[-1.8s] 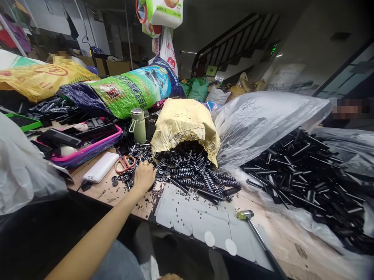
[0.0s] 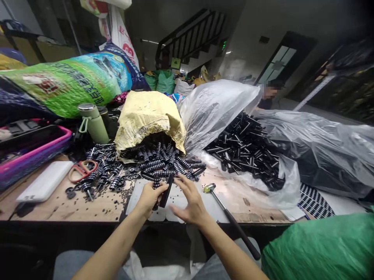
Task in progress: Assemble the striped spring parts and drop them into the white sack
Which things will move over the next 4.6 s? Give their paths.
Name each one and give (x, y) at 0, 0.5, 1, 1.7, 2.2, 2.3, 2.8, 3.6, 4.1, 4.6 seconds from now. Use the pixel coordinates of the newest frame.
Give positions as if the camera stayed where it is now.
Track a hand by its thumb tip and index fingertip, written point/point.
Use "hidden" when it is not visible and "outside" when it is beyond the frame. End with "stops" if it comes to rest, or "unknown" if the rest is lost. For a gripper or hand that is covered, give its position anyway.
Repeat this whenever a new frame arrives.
mallet with yellow-green head: (229, 216) (229, 216) (229, 216) (229, 216) (225, 208) (219, 205) (191, 215) (185, 217) (228, 198) (236, 208)
striped spring part: (157, 191) (154, 195) (157, 207) (171, 203) hidden hidden hidden hidden hidden hidden
black plastic sleeve: (167, 191) (174, 206) (163, 207) (173, 201) (175, 202) (176, 203) (161, 208) hidden hidden hidden
left hand: (170, 184)/(164, 187) (158, 179)/(162, 177) (163, 185)/(166, 187) (176, 204)/(176, 188) (165, 207)/(175, 200) (167, 207)/(175, 199) (186, 222)/(180, 198) (173, 209)/(178, 198) (166, 220)/(174, 213) (150, 174)/(151, 178)
right hand: (170, 204)/(171, 181) (171, 224)/(176, 188) (157, 231)/(165, 184) (166, 217)/(175, 187) (225, 208)/(228, 212) (220, 210)/(220, 217) (193, 220)/(189, 232) (189, 217)/(188, 229) (229, 196)/(232, 197) (186, 194)/(185, 188)

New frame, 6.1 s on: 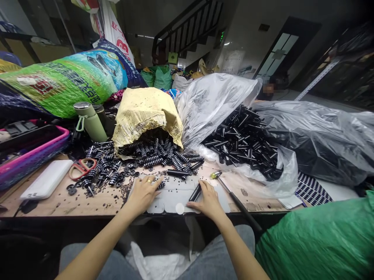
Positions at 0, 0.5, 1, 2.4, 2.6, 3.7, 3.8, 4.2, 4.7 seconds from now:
mallet with yellow-green head: (234, 198) (234, 198) (234, 198) (201, 203) (194, 202) (233, 200) stops
striped spring part: (159, 186) (149, 183) (158, 199) hidden hidden hidden hidden hidden hidden
black plastic sleeve: (195, 193) (181, 193) (164, 198) (172, 192) (165, 194) hidden hidden hidden hidden
black plastic sleeve: (177, 173) (177, 173) (177, 173) (177, 173) (177, 173) (176, 170) (179, 173) (188, 193) (201, 195)
left hand: (157, 189)/(162, 177) (153, 180)/(154, 172) (164, 178)/(169, 180) (162, 196)/(172, 189) (175, 206)/(176, 190) (173, 169)/(174, 172) (175, 168)/(174, 172) (188, 183)/(181, 186) (191, 166)/(192, 162)
right hand: (189, 203)/(199, 180) (172, 210)/(187, 176) (155, 227)/(166, 176) (203, 208)/(202, 217) (196, 212)/(195, 221) (200, 188)/(203, 178) (194, 185)/(197, 174) (187, 214)/(186, 177) (196, 212)/(204, 182)

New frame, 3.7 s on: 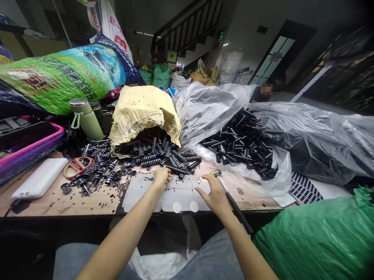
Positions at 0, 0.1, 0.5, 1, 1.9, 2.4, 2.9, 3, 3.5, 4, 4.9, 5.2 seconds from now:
mallet with yellow-green head: (231, 201) (231, 201) (231, 201) (231, 201) (231, 201) (231, 201) (231, 201) (231, 201) (231, 201) (204, 198) (168, 224) (176, 214)
black plastic sleeve: (174, 169) (177, 172) (186, 192) (198, 194) (199, 192) (170, 195) (164, 194) (164, 194) (173, 189) (171, 191) (157, 196) hidden
striped spring part: hidden hidden hidden hidden (170, 173) (160, 189) (160, 197) (160, 195) hidden hidden hidden hidden
left hand: (171, 168)/(172, 171) (173, 167)/(172, 171) (185, 182)/(178, 185) (189, 165)/(190, 161) (170, 163)/(173, 160) (165, 173)/(169, 171) (167, 175)/(171, 180) (167, 176)/(172, 181) (167, 196)/(175, 189) (160, 196)/(171, 190) (182, 218)/(176, 191) (166, 201)/(173, 193)
right hand: (198, 187)/(201, 177) (192, 184)/(194, 173) (184, 212)/(183, 176) (193, 211)/(201, 180) (193, 206)/(204, 178) (162, 223)/(174, 173) (157, 216)/(168, 174) (158, 215)/(169, 175) (196, 190)/(204, 180) (206, 206)/(203, 213) (181, 222)/(178, 227) (191, 212)/(190, 220)

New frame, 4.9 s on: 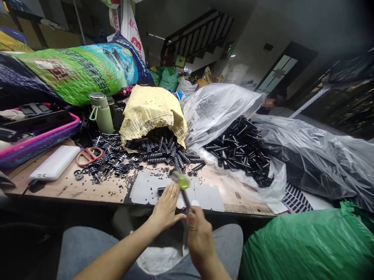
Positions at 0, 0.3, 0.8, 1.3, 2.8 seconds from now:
mallet with yellow-green head: (188, 206) (191, 201) (232, 181) (266, 193) (266, 193)
striped spring part: hidden hidden hidden (161, 176) (170, 185)
black plastic sleeve: (198, 167) (198, 167) (198, 167) (201, 164) (175, 188)
left hand: (184, 213)/(181, 188) (171, 196)/(178, 189) (151, 162)/(152, 163) (165, 180)/(163, 178) (177, 173)/(177, 178)
right hand: (189, 212)/(184, 218) (195, 206)/(193, 214) (220, 182)/(218, 180) (206, 166)/(203, 167) (168, 215)/(179, 173)

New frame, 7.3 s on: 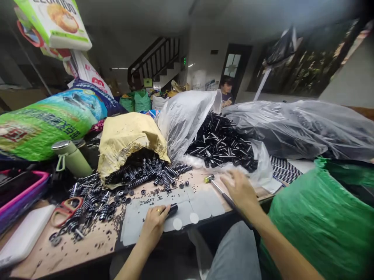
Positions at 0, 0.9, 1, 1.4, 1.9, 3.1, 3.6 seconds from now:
mallet with yellow-green head: (225, 198) (188, 216) (186, 217) (213, 194) (223, 202) stops
black plastic sleeve: (171, 210) (159, 214) (159, 212) (171, 206) hidden hidden hidden
left hand: (163, 213)/(172, 204) (186, 226)/(174, 203) (186, 228)/(175, 204) (164, 216)/(171, 204) (163, 275)/(168, 257) unknown
right hand: (222, 186)/(227, 180) (193, 229)/(192, 236) (188, 232)/(186, 237) (215, 201)/(218, 208) (192, 247)/(193, 245) unknown

